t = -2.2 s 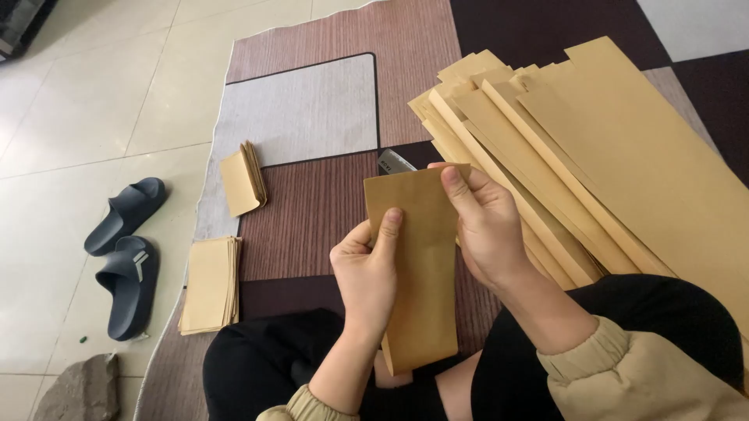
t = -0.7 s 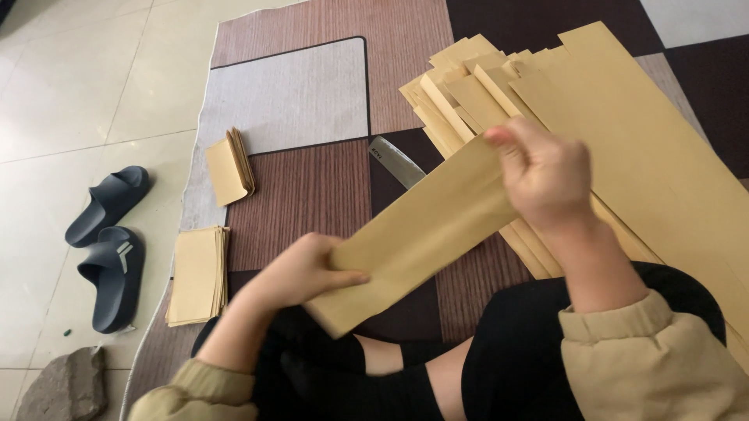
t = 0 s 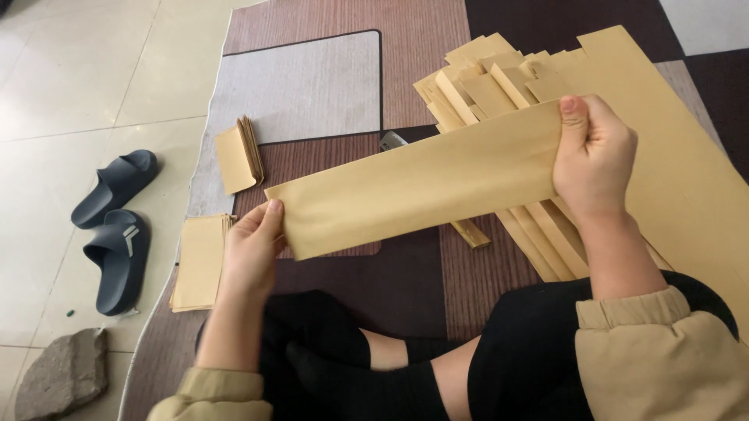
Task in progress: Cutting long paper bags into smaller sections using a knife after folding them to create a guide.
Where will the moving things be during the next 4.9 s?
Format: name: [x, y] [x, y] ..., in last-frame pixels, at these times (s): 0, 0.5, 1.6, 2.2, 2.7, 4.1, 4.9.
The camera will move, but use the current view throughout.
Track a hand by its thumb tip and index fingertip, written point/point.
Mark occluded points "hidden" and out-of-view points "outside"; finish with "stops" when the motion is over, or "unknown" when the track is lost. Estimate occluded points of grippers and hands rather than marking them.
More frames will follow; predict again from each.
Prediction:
knife with yellow wooden handle: [451, 210] [451, 210] [424, 187] [425, 187] [426, 180] [471, 225] [472, 227]
tan kraft paper strip: [421, 181] [415, 181] [210, 190] [334, 235] [336, 233] [332, 221] [332, 222]
left hand: [278, 203]/[293, 202] [262, 202]/[281, 207] [167, 110]/[166, 104] [390, 238]/[383, 198] [356, 256]/[350, 210] [330, 231]/[335, 208] [328, 231]/[334, 208]
right hand: [570, 97]/[572, 140] [569, 104]/[560, 134] [438, 239]/[449, 218] [448, 236]/[462, 205] [457, 227]/[461, 195] [546, 261]/[525, 226] [546, 263]/[523, 229]

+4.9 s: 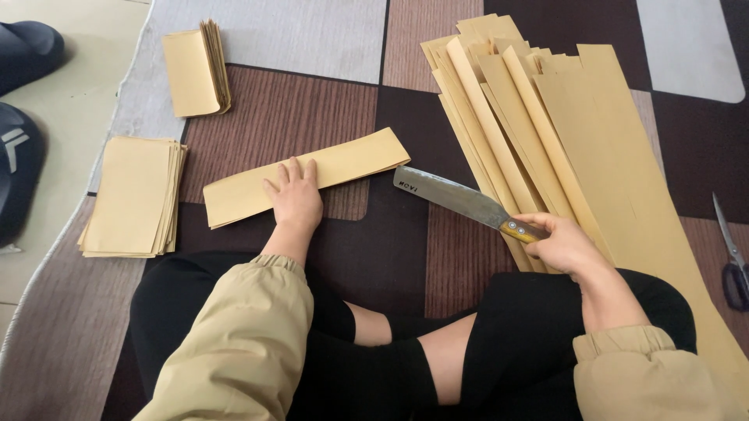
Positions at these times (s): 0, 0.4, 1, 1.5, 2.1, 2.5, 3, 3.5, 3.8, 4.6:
knife with yellow wooden handle: [476, 208] [444, 213] [400, 177] [409, 171] [412, 159] [416, 162] [460, 148] [464, 159] stops
tan kraft paper strip: [308, 177] [308, 181] [307, 189] [309, 189] [308, 193] [309, 194] [310, 193] [313, 188] [312, 182] [401, 166]
left hand: [303, 186]/[311, 161] [318, 189]/[328, 167] [321, 198]/[328, 176] [353, 206]/[327, 176] [371, 188]/[366, 159] [372, 189]/[367, 159] [370, 189]/[367, 160] [322, 180]/[299, 139] [295, 195]/[283, 172] [345, 195]/[327, 166]
right hand: [533, 253]/[514, 218] [486, 262]/[474, 223] [410, 221]/[419, 198] [407, 209]/[415, 190] [416, 206]/[422, 187] [417, 208]/[420, 189] [455, 202]/[464, 185] [427, 202]/[443, 174] [433, 229]/[425, 220] [418, 214]/[407, 221]

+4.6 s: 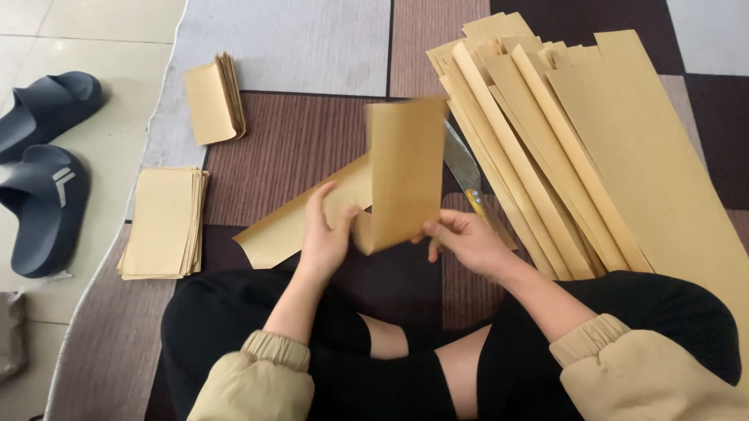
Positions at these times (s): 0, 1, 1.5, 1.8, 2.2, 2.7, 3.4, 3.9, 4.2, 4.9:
tan kraft paper strip: [405, 175] [379, 211] [403, 244] [404, 246] [407, 248] [428, 209] [397, 206] [388, 235] [415, 273] [412, 230]
tan kraft paper strip: [307, 219] [307, 219] [307, 219] [307, 219] [307, 219] [307, 219] [307, 219] [307, 219] [307, 219] [327, 197]
left hand: [353, 207]/[334, 180] [368, 200]/[359, 183] [397, 233]/[375, 174] [400, 239]/[381, 176] [402, 240]/[385, 178] [387, 231]/[351, 183] [325, 190]/[337, 194] [366, 195]/[365, 192] [407, 240]/[397, 210] [305, 186]/[301, 186]
right hand: [424, 222]/[414, 230] [407, 251]/[417, 223] [416, 215]/[414, 203] [417, 213]/[414, 211] [419, 212]/[419, 212] [483, 164]/[481, 165] [464, 173]/[462, 172] [457, 172]/[461, 162] [407, 217]/[408, 217] [462, 188]/[460, 189]

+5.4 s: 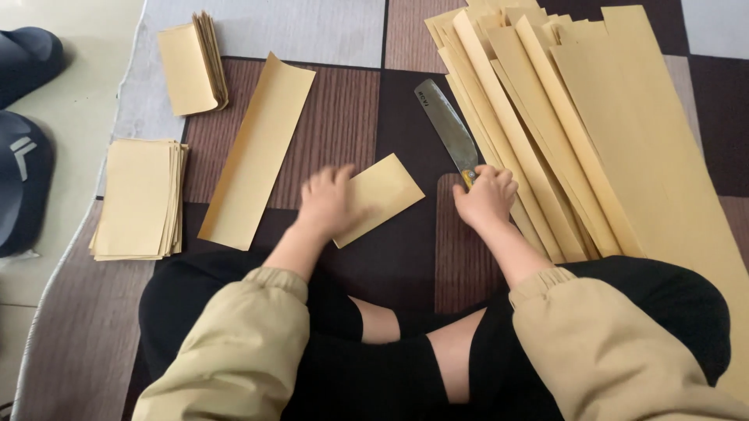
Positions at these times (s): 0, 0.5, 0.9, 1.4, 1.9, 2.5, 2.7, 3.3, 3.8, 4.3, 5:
knife with yellow wooden handle: [459, 150] [456, 149] [457, 257] [424, 241] [436, 206] [432, 184] [431, 183] [433, 184] [433, 182] [456, 158] [467, 162]
tan kraft paper strip: [373, 199] [366, 199] [366, 197] [376, 187] [388, 195] [384, 197] [384, 196] [388, 198] [385, 197] [387, 198] [397, 217]
left hand: [374, 211]/[351, 166] [351, 226]/[323, 188] [333, 191]/[306, 187] [332, 184]/[299, 165] [395, 231]/[400, 191] [413, 252]/[405, 208] [412, 248]/[406, 208] [410, 230]/[413, 199] [407, 229]/[412, 199] [406, 210]/[388, 174] [364, 205]/[356, 197]
right hand: [455, 190]/[479, 173] [485, 196]/[497, 168] [520, 262]/[503, 237] [480, 263]/[468, 238] [468, 236]/[468, 208] [440, 201]/[446, 182] [438, 201]/[445, 183] [442, 203]/[445, 185] [446, 199]/[448, 183] [455, 199]/[476, 166] [416, 211]/[421, 214]

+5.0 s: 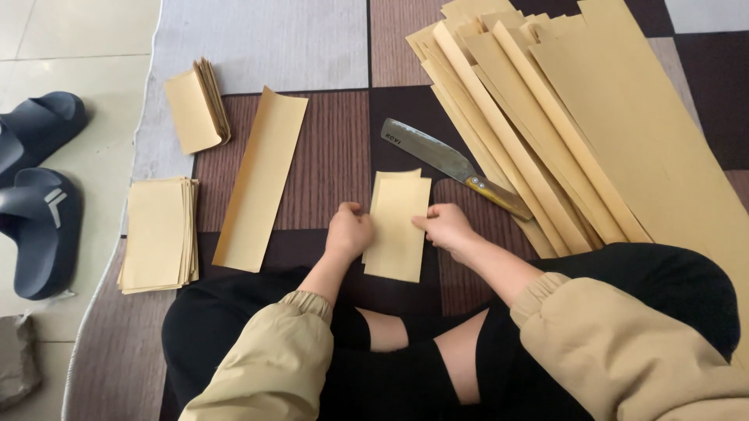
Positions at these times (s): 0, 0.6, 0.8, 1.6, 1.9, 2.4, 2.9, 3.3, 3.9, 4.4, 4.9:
tan kraft paper strip: [397, 227] [395, 210] [400, 208] [388, 168] [387, 167] [136, 206] [151, 150] [190, 106] stops
tan kraft paper strip: [261, 180] [261, 180] [261, 180] [261, 180] [261, 180] [261, 180] [261, 180] [261, 180] [324, 172] [358, 146] [359, 147]
left hand: [366, 218]/[358, 211] [361, 214]/[363, 220] [363, 210]/[366, 218] [368, 198]/[367, 188] [368, 198]/[368, 192] [115, 238]/[116, 234] [141, 184]/[140, 182] [160, 140]/[149, 144] [307, 167]/[302, 164] [360, 190]/[359, 176] [341, 151]/[361, 157]
right hand: [414, 219]/[420, 221] [421, 206]/[410, 209] [426, 232]/[410, 223] [415, 187]/[413, 178] [415, 193]/[413, 185] [413, 198]/[408, 195] [410, 204]/[403, 201] [397, 204]/[393, 202] [405, 194]/[400, 150] [387, 195]/[384, 202] [402, 187]/[400, 207]

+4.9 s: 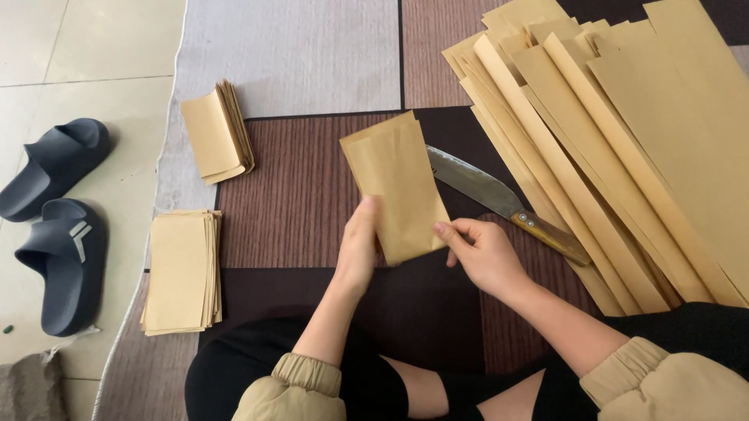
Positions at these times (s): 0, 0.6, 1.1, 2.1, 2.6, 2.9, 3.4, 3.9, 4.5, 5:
knife with yellow wooden handle: [501, 200] [501, 200] [501, 200] [501, 200] [501, 200] [501, 200] [501, 200] [501, 200] [501, 200] [478, 190]
tan kraft paper strip: [394, 188] [442, 249] [439, 253] [425, 268] [439, 225] [425, 208] [413, 210] [419, 262] [413, 233] [341, 253]
left hand: [373, 192]/[394, 194] [443, 254]/[438, 259] [443, 240]/[437, 247] [430, 232]/[429, 250] [404, 244]/[399, 241] [368, 196]/[377, 203] [341, 187]/[351, 192] [431, 233]/[431, 225] [399, 214]/[400, 212] [322, 231]/[355, 238]
right hand: [440, 227]/[437, 247] [440, 215]/[457, 180] [453, 204]/[457, 196] [441, 215]/[445, 204] [488, 170]/[488, 177] [492, 173]/[489, 179] [486, 175]/[481, 182] [428, 219]/[433, 225] [491, 169]/[459, 184] [498, 225]/[508, 194]

